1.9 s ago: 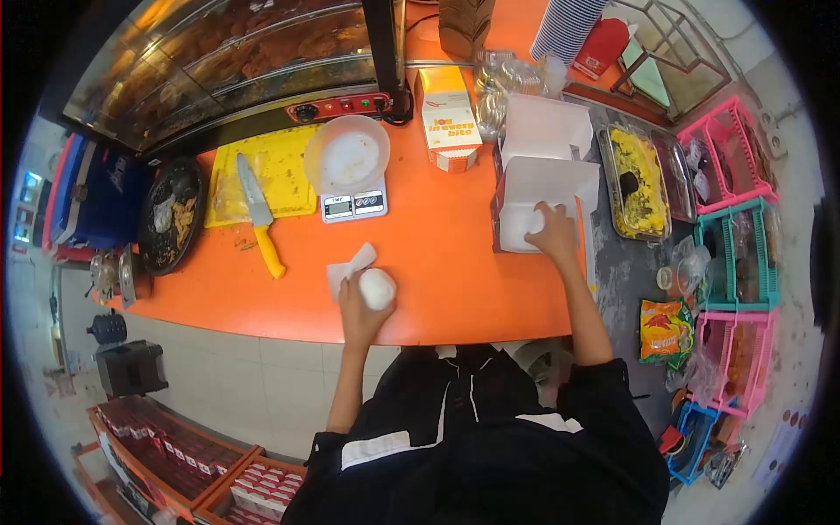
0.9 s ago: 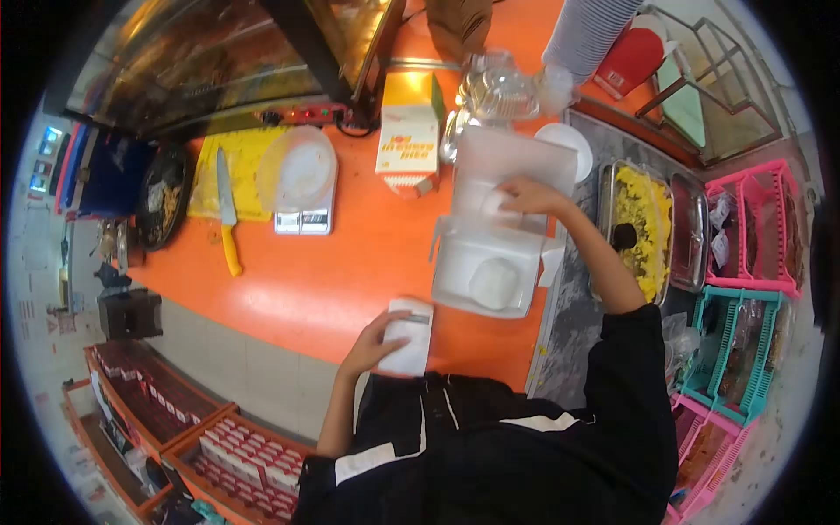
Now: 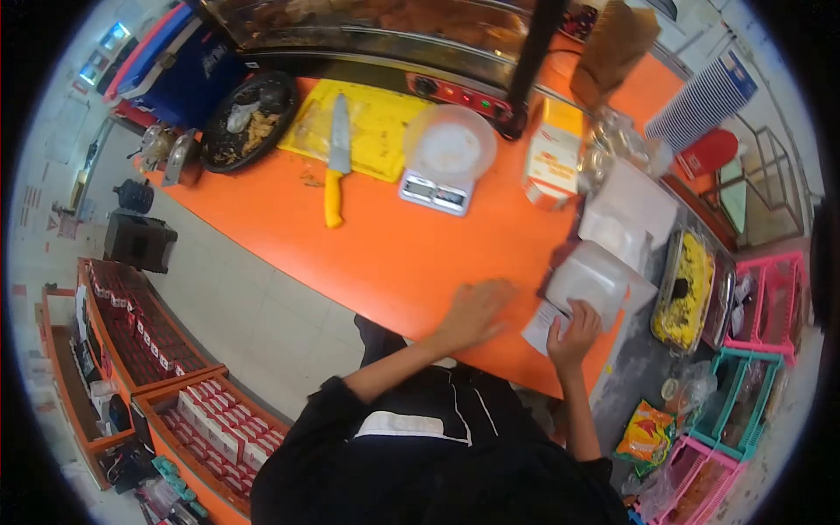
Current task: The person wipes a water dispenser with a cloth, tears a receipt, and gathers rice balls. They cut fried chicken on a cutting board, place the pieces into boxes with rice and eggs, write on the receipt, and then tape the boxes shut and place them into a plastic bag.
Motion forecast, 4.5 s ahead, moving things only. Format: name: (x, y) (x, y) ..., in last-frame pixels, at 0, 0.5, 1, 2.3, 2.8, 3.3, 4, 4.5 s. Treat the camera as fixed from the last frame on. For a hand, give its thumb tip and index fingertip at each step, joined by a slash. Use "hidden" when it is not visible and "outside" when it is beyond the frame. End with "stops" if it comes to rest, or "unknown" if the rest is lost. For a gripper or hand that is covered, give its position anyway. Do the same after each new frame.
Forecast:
yellow-handled knife: (337, 159) (342, 146) (388, 151) stops
sliding glass door: hidden (283, 5) (283, 5) outside outside stops
left hand: (503, 323)/(510, 289) (316, 136)/(321, 133) (286, 159)/(287, 150) (192, 224)/(190, 232) (185, 195)/(196, 189) (185, 197)/(195, 190) (183, 199)/(193, 191) (177, 195)/(188, 186)
right hand: (559, 316)/(564, 304) (327, 198)/(337, 177) (320, 202)/(325, 187) (213, 13)/(212, 0) outside outside outside (230, 57)/(212, 46)

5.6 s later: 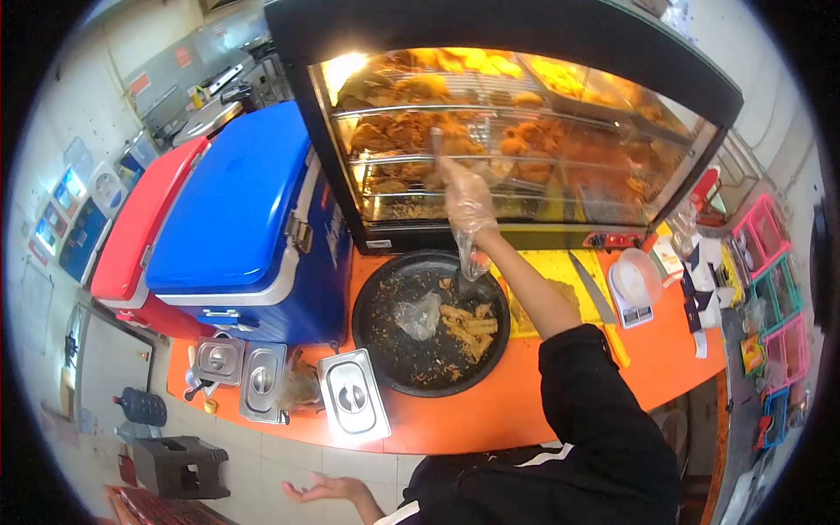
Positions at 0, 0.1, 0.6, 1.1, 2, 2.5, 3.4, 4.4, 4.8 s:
yellow-handled knife: (602, 308) (602, 308) (602, 308) (602, 308) (602, 308) (602, 308) (602, 308) (657, 277) (658, 275)
sliding glass door: (505, 147) (477, 143) (447, 148) (552, 144) (439, 156) stops
small fried chicken piece: hidden hidden hidden hidden (484, 67) (485, 170) (579, 267) (598, 283) (603, 279)
left hand: (309, 475)/(283, 485) (325, 455)/(292, 466) (401, 447)/(371, 462) (361, 458)/(357, 465) (358, 452)/(360, 443) (356, 450)/(367, 441) (355, 458)/(362, 454) (588, 295)/(586, 285) (601, 289)/(594, 273)
right hand: (452, 181)/(446, 162) (462, 197)/(451, 179) (388, 164)/(376, 143) (479, 165)/(481, 156) (485, 79)/(488, 70) (499, 185)/(493, 157) (578, 272)/(577, 272) (626, 327)/(629, 311) (636, 322)/(635, 311)

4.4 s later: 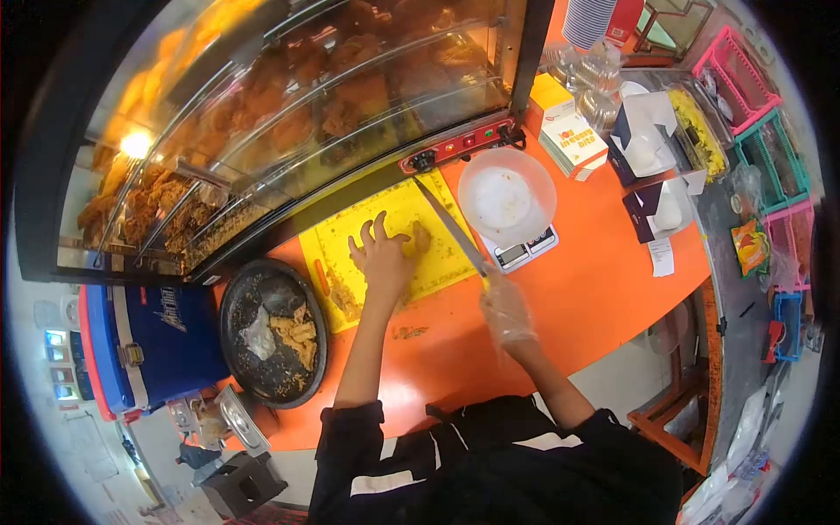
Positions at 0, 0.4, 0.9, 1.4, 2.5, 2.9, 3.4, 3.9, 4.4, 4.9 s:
yellow-handled knife: (467, 247) (476, 244) (479, 242) (480, 240) (443, 244) (447, 247) (442, 245) (441, 250) (470, 238) (451, 213)
small fried chicken piece: (419, 239) (428, 229) (446, 225) (443, 227) (431, 247) (438, 249) (438, 249) (438, 249) (441, 248) (385, 293)
left hand: (411, 258)/(407, 244) (436, 239)/(416, 221) (420, 260)/(436, 250) (448, 222)/(439, 215) (434, 241)/(424, 237) (439, 217)/(427, 195) (432, 213)/(418, 192) (428, 223)/(412, 196) (445, 266)/(427, 242) (412, 301)/(355, 268)
right hand: (484, 292)/(488, 264) (492, 289)/(494, 266) (501, 289)/(499, 270) (498, 283)/(499, 281) (471, 287)/(475, 285) (471, 279)/(475, 278) (459, 265)/(466, 265) (456, 270)/(460, 270) (482, 274)/(486, 271) (446, 254)/(456, 245)

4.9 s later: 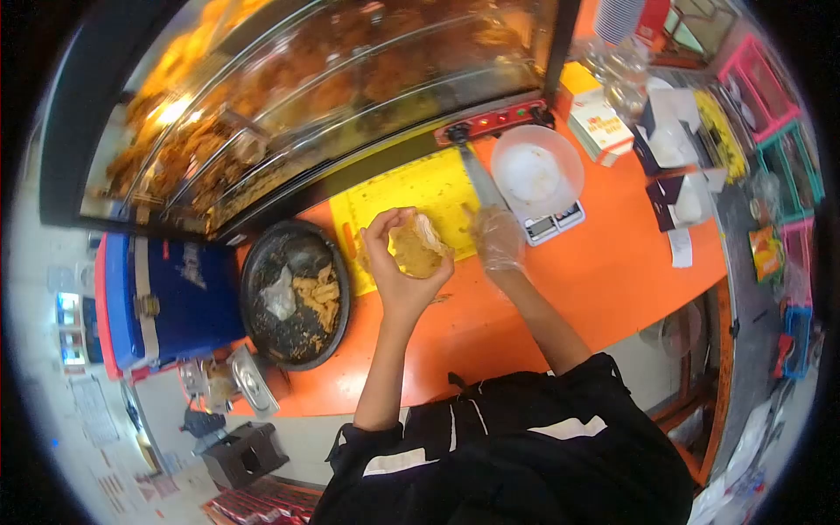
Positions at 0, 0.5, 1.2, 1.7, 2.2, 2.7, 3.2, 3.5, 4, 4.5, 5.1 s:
yellow-handled knife: (482, 184) (495, 217) stops
sliding glass door: (295, 105) (295, 105) (295, 105) (338, 53) (253, 118) (232, 136) stops
large breaded chicken fillet: (413, 253) (413, 253) (413, 253) (413, 253) (413, 253) (413, 253) (413, 253) (413, 253) (413, 253) (426, 228) (439, 218)
oval breaded chicken fillet: (401, 226) (401, 226) (401, 226) (401, 226) (401, 226) (401, 226) (403, 215) (391, 219) (372, 213) (367, 218) (367, 218)
small fried chicken piece: (417, 245) (309, 323) outside (275, 504) (275, 504) hidden hidden hidden hidden hidden hidden
left hand: (445, 251)/(394, 211) (319, 352)/(251, 345) (247, 404)/(203, 444) (275, 411)/(234, 416) (261, 391)/(226, 387) (324, 361)/(283, 349) (372, 378)/(331, 371) (369, 375)/(329, 368) (346, 380)/(318, 369) (351, 353)/(330, 336) (425, 246)/(409, 218)
right hand: (475, 222)/(485, 215) (319, 270)/(335, 247) outside/(173, 522) (231, 151)/(239, 122) (207, 234)/(197, 217) (393, 255)/(408, 242) (413, 233)/(405, 215) (388, 228)/(376, 217) (371, 223)/(361, 200) (417, 239)/(406, 232) (497, 258)/(512, 238)

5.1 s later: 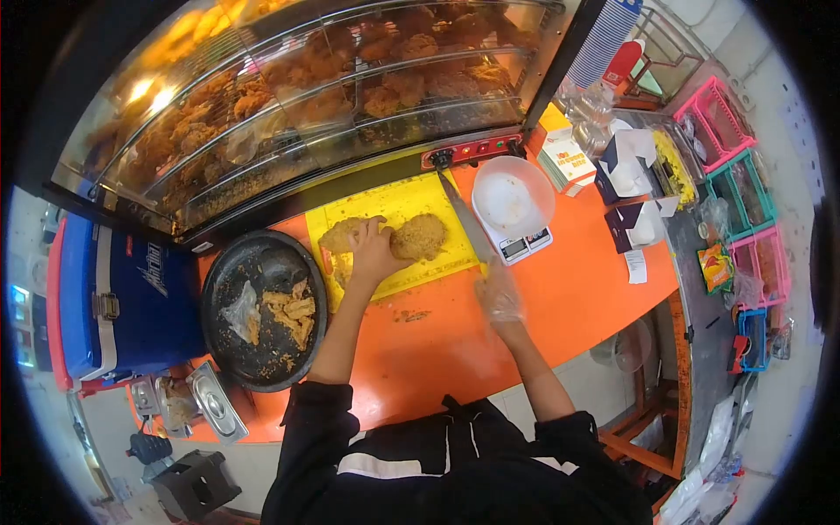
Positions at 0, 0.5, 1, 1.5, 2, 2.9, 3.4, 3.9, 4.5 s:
yellow-handled knife: (478, 239) (451, 246) (449, 243) (453, 244) (450, 254) (451, 266) (456, 254) (449, 252) (443, 260)
left hand: (408, 262)/(393, 235) (414, 201)/(407, 172) (425, 209)/(426, 185) (426, 200)/(421, 175) (426, 208)/(420, 184) unknown
right hand: (479, 274)/(491, 257) (466, 263)/(479, 262) (464, 252)/(474, 255) (462, 255)/(476, 255) (467, 273)/(475, 275) (478, 281)/(481, 277) (482, 282)/(484, 279) (468, 269)/(474, 271) (464, 279)/(468, 277)

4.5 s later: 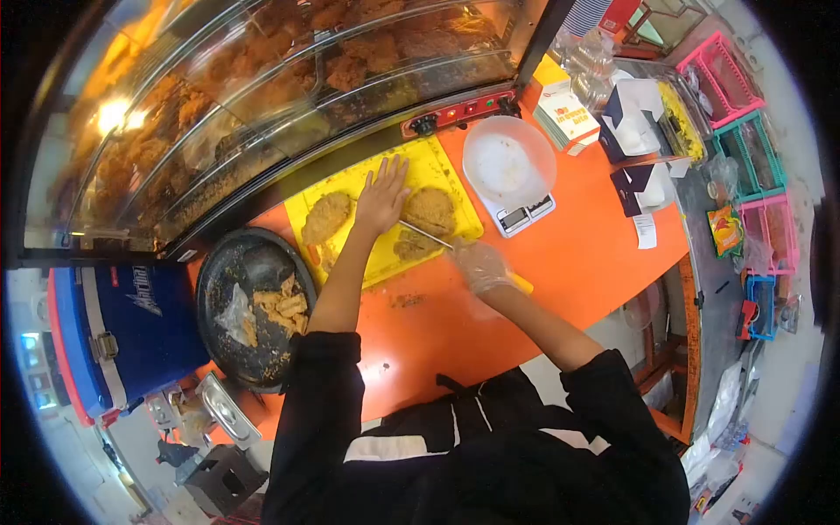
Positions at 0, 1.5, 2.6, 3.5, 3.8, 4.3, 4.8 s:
yellow-handled knife: (436, 239) (459, 203) (465, 189) (426, 227) (391, 252) (383, 239) (386, 260)
large breaded chicken fillet: (425, 220) (425, 220) (425, 220) (442, 196) stops
oval breaded chicken fillet: (325, 218) (325, 218) (325, 218) (366, 231) (374, 240) stops
left hand: (409, 190)/(405, 162) (433, 167)/(437, 137) (375, 219)/(369, 196) (375, 258)/(339, 236) (338, 218)/(308, 194) (348, 201)/(344, 174) unknown
right hand: (460, 256)/(465, 253) (494, 218)/(493, 217) (490, 213)/(503, 213) (452, 258)/(462, 264) (414, 273)/(427, 268) (405, 252)/(409, 254) (412, 270)/(415, 269)

